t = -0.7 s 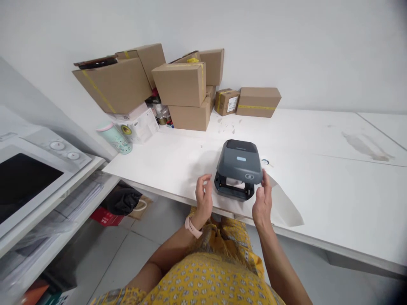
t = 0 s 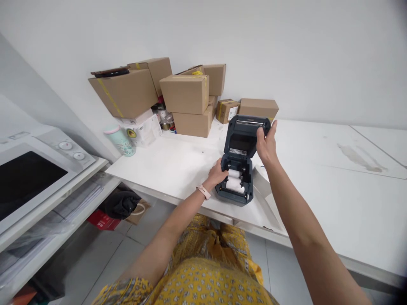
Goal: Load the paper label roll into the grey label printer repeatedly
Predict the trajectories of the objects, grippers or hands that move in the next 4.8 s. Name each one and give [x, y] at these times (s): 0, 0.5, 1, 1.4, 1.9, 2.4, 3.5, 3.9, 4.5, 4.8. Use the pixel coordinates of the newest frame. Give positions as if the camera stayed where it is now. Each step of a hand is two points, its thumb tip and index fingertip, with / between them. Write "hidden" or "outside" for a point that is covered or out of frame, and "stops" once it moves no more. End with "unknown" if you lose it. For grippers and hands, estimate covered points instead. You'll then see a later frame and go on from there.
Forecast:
small white label roll: [234, 175] [232, 173] [243, 165] [296, 175] [290, 180] stops
large white label roll: [260, 173] [260, 173] [260, 173] [260, 173] [260, 173] [260, 173] [246, 165] [240, 162] [233, 170] [233, 168]
right hand: [259, 129]/[277, 121] [235, 171]/[233, 172] [237, 168]/[237, 162] [289, 174]/[299, 172] [300, 182]/[308, 175] [273, 182]/[272, 179] unknown

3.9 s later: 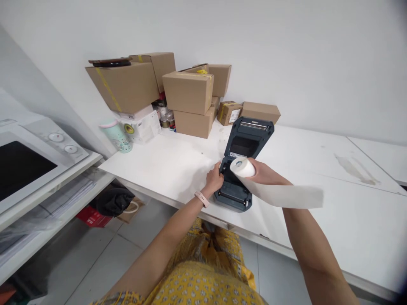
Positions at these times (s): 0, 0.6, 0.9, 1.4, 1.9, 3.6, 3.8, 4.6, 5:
grey label printer: [239, 169] [239, 166] [239, 165] [239, 166] [238, 165] hidden [239, 165] [238, 177] [236, 177]
large white label roll: [242, 168] [233, 174] [235, 173] [235, 175] [234, 175] [236, 175] [236, 175] hidden hidden
right hand: [243, 177]/[242, 162] [231, 180]/[232, 168] [244, 184]/[234, 176] [237, 207]/[229, 180] [238, 199]/[226, 190] [260, 207]/[249, 188] [279, 135]/[281, 122] [245, 200]/[242, 185] [242, 205]/[240, 190]

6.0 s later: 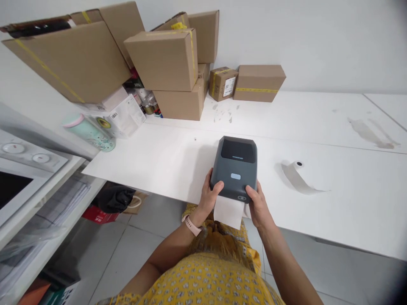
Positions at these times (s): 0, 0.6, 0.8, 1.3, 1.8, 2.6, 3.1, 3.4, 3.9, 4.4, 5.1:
grey label printer: [235, 169] [235, 168] [235, 171] [235, 171] [234, 169] [235, 173] [238, 165] [238, 156] [239, 151] [237, 152] [237, 154]
large white label roll: [233, 166] [233, 166] [233, 166] [233, 166] [233, 166] [233, 166] [233, 166] [233, 166] [232, 163] [251, 160] [270, 156]
left hand: [222, 180]/[215, 168] [219, 188]/[209, 175] [224, 211]/[222, 213] [228, 215]/[224, 220] [213, 192]/[210, 179] [214, 187]/[211, 172] [212, 160]/[213, 153] [217, 165]/[215, 157] [217, 167]/[218, 161] stops
right hand: [247, 185]/[249, 172] [246, 189]/[257, 172] [250, 196]/[241, 183] [248, 192]/[239, 183] [237, 184]/[235, 182] [258, 198]/[260, 176] [276, 139]/[290, 107] [271, 93]/[286, 73] [229, 166]/[226, 150] [253, 173]/[242, 140] [270, 160]/[274, 144]

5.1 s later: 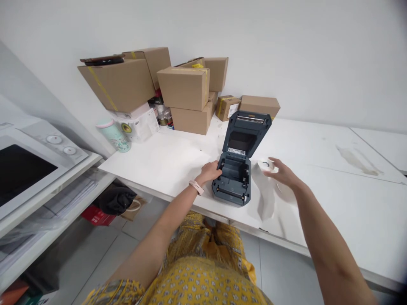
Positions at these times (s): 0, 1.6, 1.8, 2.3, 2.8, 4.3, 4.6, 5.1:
grey label printer: [237, 163] [236, 162] [237, 162] [236, 161] [236, 160] [236, 161] [235, 162] [234, 174]
small white label roll: hidden [235, 172] [229, 177] [227, 176] [229, 176] stops
left hand: [219, 171]/[219, 168] [219, 171]/[219, 167] [219, 171]/[220, 167] [219, 171]/[220, 166] [222, 171]/[220, 169] [229, 186]/[216, 168] [229, 200]/[211, 175] [229, 202]/[206, 176]
right hand: [265, 171]/[269, 159] [223, 169]/[221, 166] [226, 177]/[222, 174] [227, 195]/[222, 185] [227, 196]/[221, 185] [238, 194]/[234, 184] [277, 121]/[277, 114] [253, 182]/[243, 172]

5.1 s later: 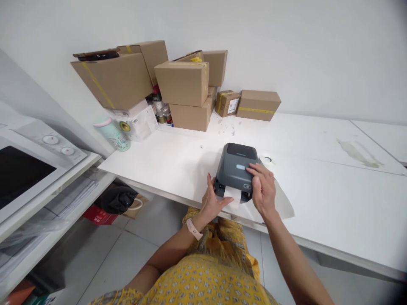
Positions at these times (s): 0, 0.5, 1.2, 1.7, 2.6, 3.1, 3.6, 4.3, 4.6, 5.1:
grey label printer: [237, 171] [236, 172] [236, 171] [237, 172] [241, 169] [240, 158] stops
small white label roll: [233, 194] [233, 194] [233, 194] [233, 194] [233, 194] [233, 194] [232, 173] [300, 184] [293, 184] [287, 186]
left hand: [233, 199]/[208, 174] [227, 177]/[213, 167] [222, 190]/[216, 186] [235, 198]/[230, 209] [217, 168]/[217, 162] [226, 167]/[222, 155] [224, 168]/[217, 154] [221, 167]/[219, 154] stops
right hand: [257, 178]/[247, 169] [249, 187]/[259, 175] [249, 188]/[247, 176] [251, 188]/[242, 179] [262, 179]/[269, 162] [265, 129]/[283, 112] [233, 173]/[230, 172] [292, 182]/[296, 179] [287, 189]/[292, 180] [271, 167]/[267, 156]

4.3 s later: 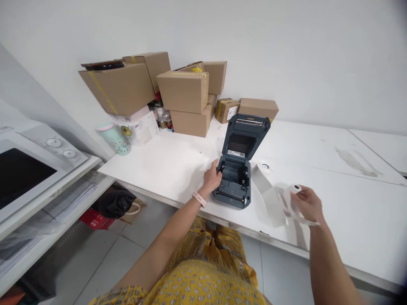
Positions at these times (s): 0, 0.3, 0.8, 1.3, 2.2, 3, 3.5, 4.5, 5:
grey label printer: [237, 166] [237, 165] [237, 166] [237, 166] [236, 164] [236, 162] [237, 160] [236, 163] [235, 177]
small white label roll: [294, 192] [288, 192] [282, 194] stops
large white label roll: [264, 169] [264, 169] [264, 169] [251, 169] [229, 170] [233, 173] [233, 173] [233, 173] hidden
left hand: [219, 173]/[217, 160] [219, 173]/[219, 161] [218, 173]/[220, 161] [219, 174]/[221, 163] [219, 174]/[221, 162] [228, 186]/[218, 173] [239, 193]/[245, 191] [242, 230]/[242, 206] [232, 232]/[239, 225]
right hand: [290, 190]/[294, 187] [285, 197]/[290, 188] [268, 174]/[265, 163] unknown

